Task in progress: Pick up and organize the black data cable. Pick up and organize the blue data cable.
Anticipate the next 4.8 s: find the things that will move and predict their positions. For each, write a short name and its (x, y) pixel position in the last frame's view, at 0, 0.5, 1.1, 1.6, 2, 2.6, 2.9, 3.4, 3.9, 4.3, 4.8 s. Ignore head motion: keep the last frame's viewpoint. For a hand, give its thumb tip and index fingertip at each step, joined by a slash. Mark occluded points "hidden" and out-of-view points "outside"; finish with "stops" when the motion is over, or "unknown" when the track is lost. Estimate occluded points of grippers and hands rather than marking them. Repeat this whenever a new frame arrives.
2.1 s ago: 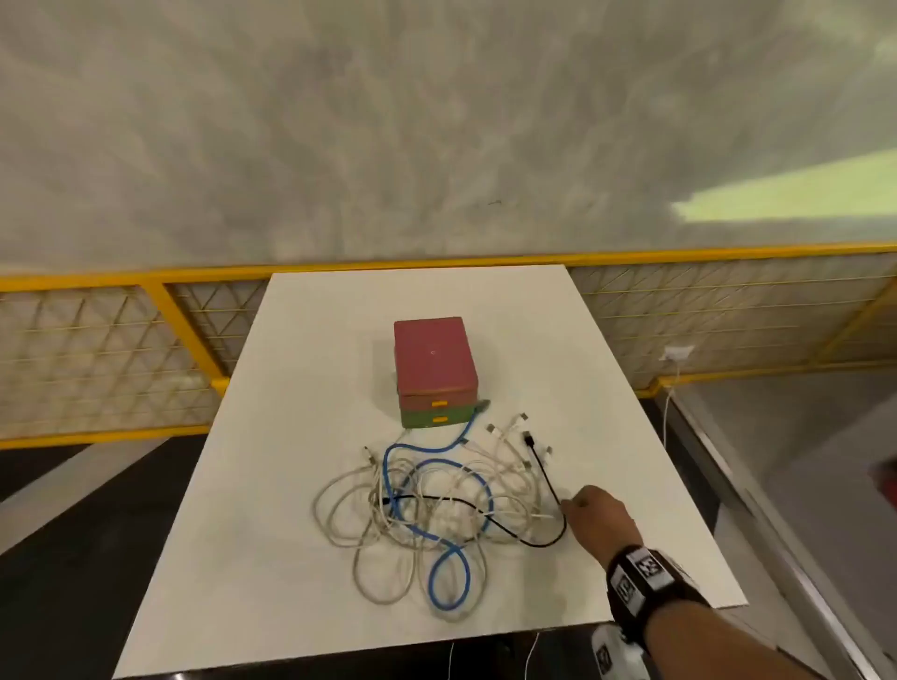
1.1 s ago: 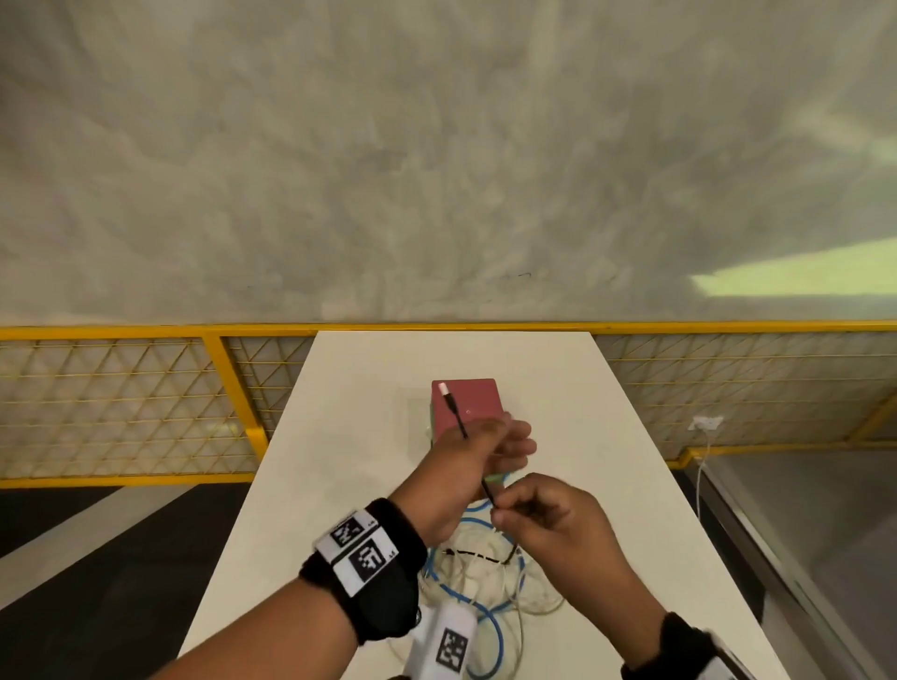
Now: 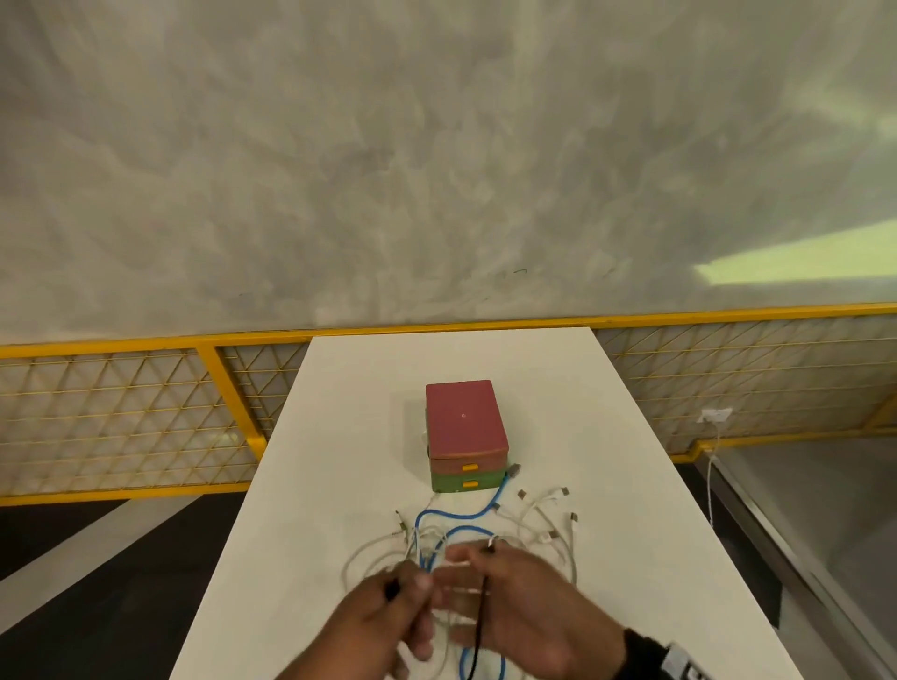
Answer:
black data cable: (479, 624) (344, 568) (308, 554) (366, 587) (468, 608) (453, 638) (367, 654) (441, 510) (428, 527) (416, 541) (417, 658)
blue data cable: (446, 540) (446, 540) (427, 537) (453, 560) (507, 620) (487, 651) (463, 619) (457, 585) (460, 622) (439, 648) (485, 616)
left hand: (423, 568)/(434, 605) (355, 453)/(395, 495) (321, 488)/(370, 499) (409, 445)/(433, 450) (484, 432)/(515, 444) (461, 490)/(493, 540) (422, 634)/outside (477, 512)/(480, 510) outside (461, 568)/(447, 552) outside
right hand: (461, 554)/(446, 563) (486, 620)/(484, 635) (492, 497)/(502, 504) (516, 447)/(518, 454) (477, 510)/(485, 507) (481, 510)/(460, 548) (518, 455)/(503, 457) (472, 489)/(436, 501) (496, 494)/(485, 495) (453, 525)/(434, 529) (484, 524)/(476, 528)

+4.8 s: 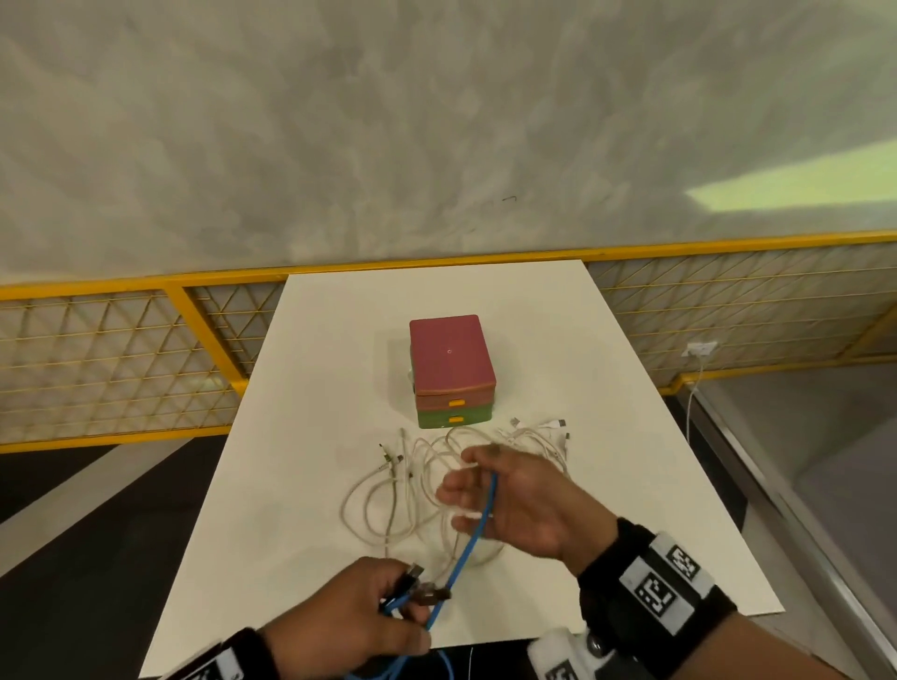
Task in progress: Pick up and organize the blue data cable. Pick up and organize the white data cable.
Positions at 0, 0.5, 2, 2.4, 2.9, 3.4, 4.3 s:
black data cable: (402, 585) (330, 582) (471, 544) (472, 551) hidden hidden hidden
blue data cable: (465, 554) (368, 586) (473, 523) (476, 531) (400, 576) (328, 619) hidden
white data cable: hidden hidden (487, 463) (487, 456) (489, 479) (437, 488) (449, 532)
left hand: (435, 640)/(424, 620) (394, 480)/(389, 479) (482, 390)/(517, 427) (471, 384)/(474, 438) (452, 507)/(441, 578) (360, 487)/(370, 532) (419, 585)/(388, 590)
right hand: (469, 456)/(461, 460) (508, 572)/(497, 575) (481, 491)/(513, 493) (494, 477)/(524, 491) (526, 410)/(495, 410) (495, 421)/(479, 406) (474, 449)/(465, 450)

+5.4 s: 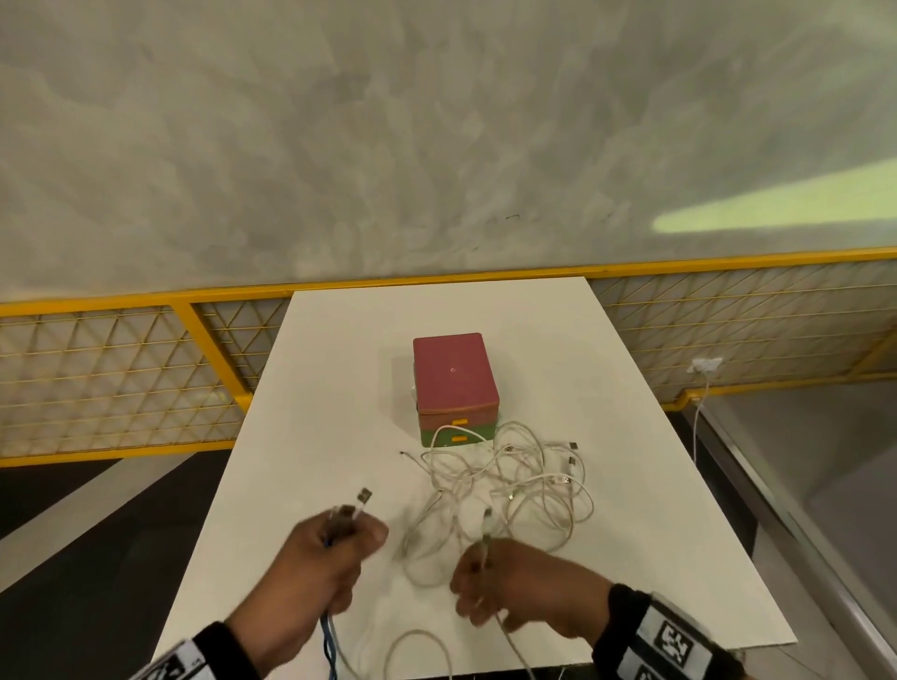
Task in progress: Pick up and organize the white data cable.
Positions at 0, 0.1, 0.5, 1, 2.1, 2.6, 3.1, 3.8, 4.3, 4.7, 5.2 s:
black data cable: hidden hidden (419, 578) (432, 530) (451, 534) (428, 580) (399, 613) (361, 656) (337, 638) (378, 649) (335, 672)
blue data cable: (329, 645) (336, 618) (403, 540) (418, 505) (461, 514) (442, 566) (418, 601) (386, 648) (354, 629) (393, 648) (349, 663)
white data cable: (418, 634) (423, 636) (415, 553) (419, 490) (464, 541) hidden hidden hidden hidden hidden hidden
white data cable: hidden hidden hidden (549, 480) (496, 444) (474, 465) (456, 534) (468, 516) (459, 514) (444, 590) (456, 594)
left hand: (385, 538)/(377, 549) (368, 488)/(390, 497) (391, 389)/(442, 427) (405, 380)/(451, 418) (494, 350)/(518, 375) (447, 399)/(438, 450) (403, 600)/(341, 657) (470, 551)/(448, 554) (411, 495)/(378, 504) (468, 551)/(464, 548) (427, 548)/(412, 551)
right hand: (464, 583)/(453, 592) (472, 620)/(475, 629) (531, 571)/(537, 573) (560, 469)/(575, 479) (494, 339)/(490, 346) (504, 407)/(475, 425) (518, 410)/(527, 399) (460, 457)/(454, 440) (462, 459)/(457, 430) (462, 473)/(460, 438) (456, 502)/(460, 455)

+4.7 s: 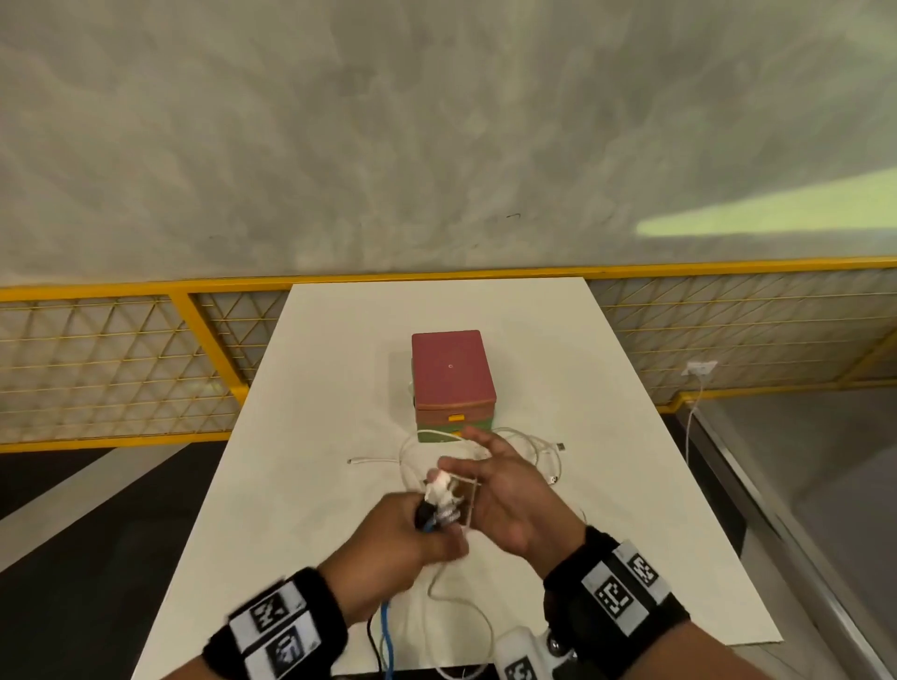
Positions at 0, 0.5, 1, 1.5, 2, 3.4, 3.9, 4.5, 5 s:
black data cable: (371, 638) (328, 660) (353, 621) (378, 585) (403, 539) (413, 582) (301, 640) hidden hidden
blue data cable: (387, 638) (342, 651) (370, 652) (380, 579) (401, 516) (416, 564) (344, 622) (383, 608) (411, 597)
white data cable: (437, 582) (449, 586) (440, 610) (412, 578) (430, 522) hidden hidden hidden hidden
white data cable: hidden hidden hidden (520, 468) (490, 468) (467, 471) (456, 487) (472, 525) (459, 551)
left hand: (463, 544)/(458, 541) (422, 541)/(407, 543) (467, 595)/(445, 576) (411, 450)/(424, 453) (394, 379)/(435, 431) (440, 396)/(419, 443) (391, 471)/(387, 503) (437, 642)/(423, 633) (469, 477)/(466, 472)
right hand: (458, 468)/(456, 433) (451, 496)/(456, 450) (459, 500)/(462, 455) (488, 606)/(488, 595) (500, 461)/(509, 460) (496, 406)/(484, 413) (465, 419)/(449, 426) (479, 420)/(464, 419) (452, 443)/(421, 453)

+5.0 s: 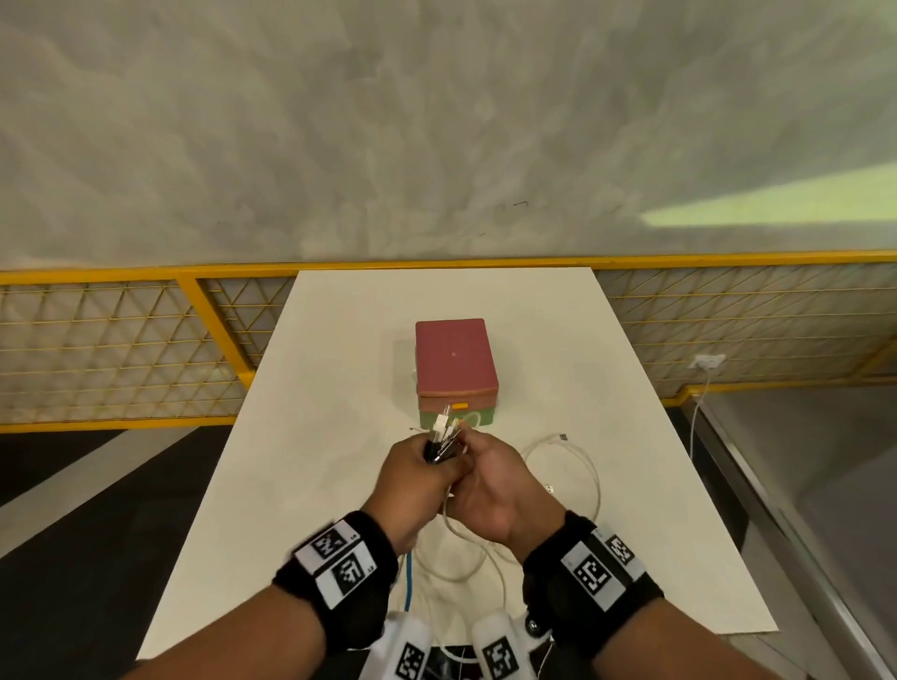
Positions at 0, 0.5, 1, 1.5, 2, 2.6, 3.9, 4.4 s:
black data cable: hidden hidden (392, 555) (409, 532) (402, 486) (437, 483) hidden (384, 602)
blue data cable: (409, 578) (343, 657) (398, 542) (412, 521) (407, 480) (447, 483) (387, 560) (395, 583)
white data cable: (455, 533) (488, 555) (421, 580) (437, 524) hidden hidden hidden hidden
white data cable: hidden hidden (521, 524) (519, 529) (556, 412) (541, 452) (468, 523) (484, 569)
left hand: (468, 462)/(466, 457) (422, 607)/(408, 598) (402, 371)/(431, 387) (418, 361)/(447, 393) (450, 331)/(469, 344) (496, 345)/(508, 357) (469, 410)/(469, 410) (471, 496)/(454, 493)
right hand: (453, 430)/(422, 439) (470, 462)/(463, 469) (482, 662)/(477, 654) (547, 490)/(546, 485) (551, 352)/(543, 346) (503, 309)/(490, 299) (443, 406)/(416, 403) (463, 408)/(434, 435)

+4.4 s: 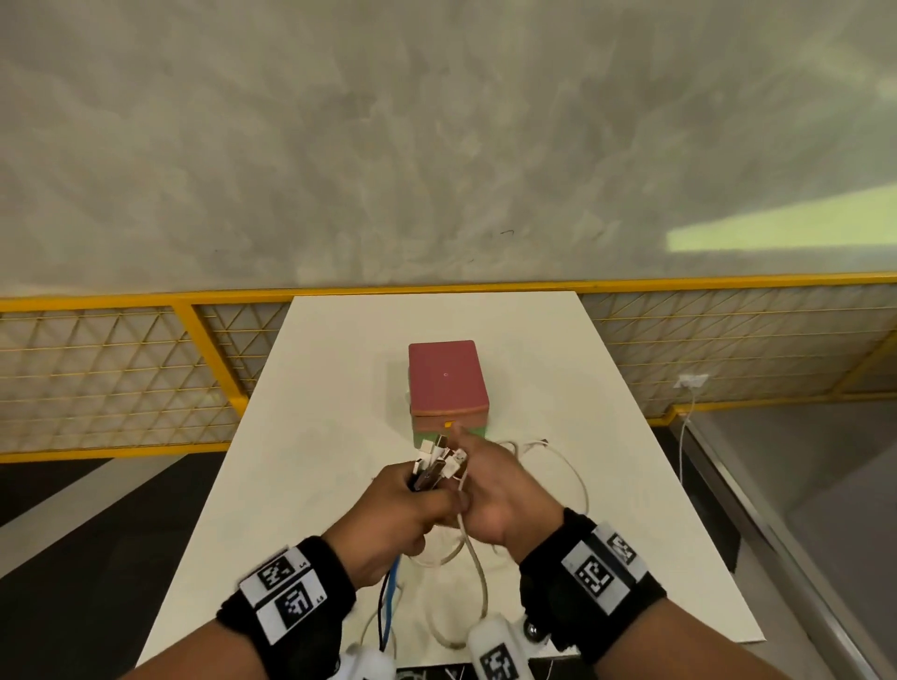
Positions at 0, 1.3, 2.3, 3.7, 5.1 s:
black data cable: (381, 610) (352, 565) (410, 517) (407, 569) hidden
blue data cable: (391, 592) (363, 551) (416, 503) (409, 529) hidden
white data cable: (476, 575) (420, 586) (463, 500) (387, 569) hidden
white data cable: (572, 477) (572, 477) (525, 466) (474, 544) (466, 504)
left hand: (463, 506)/(447, 503) (416, 437)/(428, 451) (424, 379)/(444, 412) (396, 391)/(410, 431) (387, 625)/(392, 618)
right hand: (455, 423)/(427, 449) outside/(493, 652) (522, 491)/(527, 492) (472, 502)/(448, 595) (502, 402)/(493, 405)

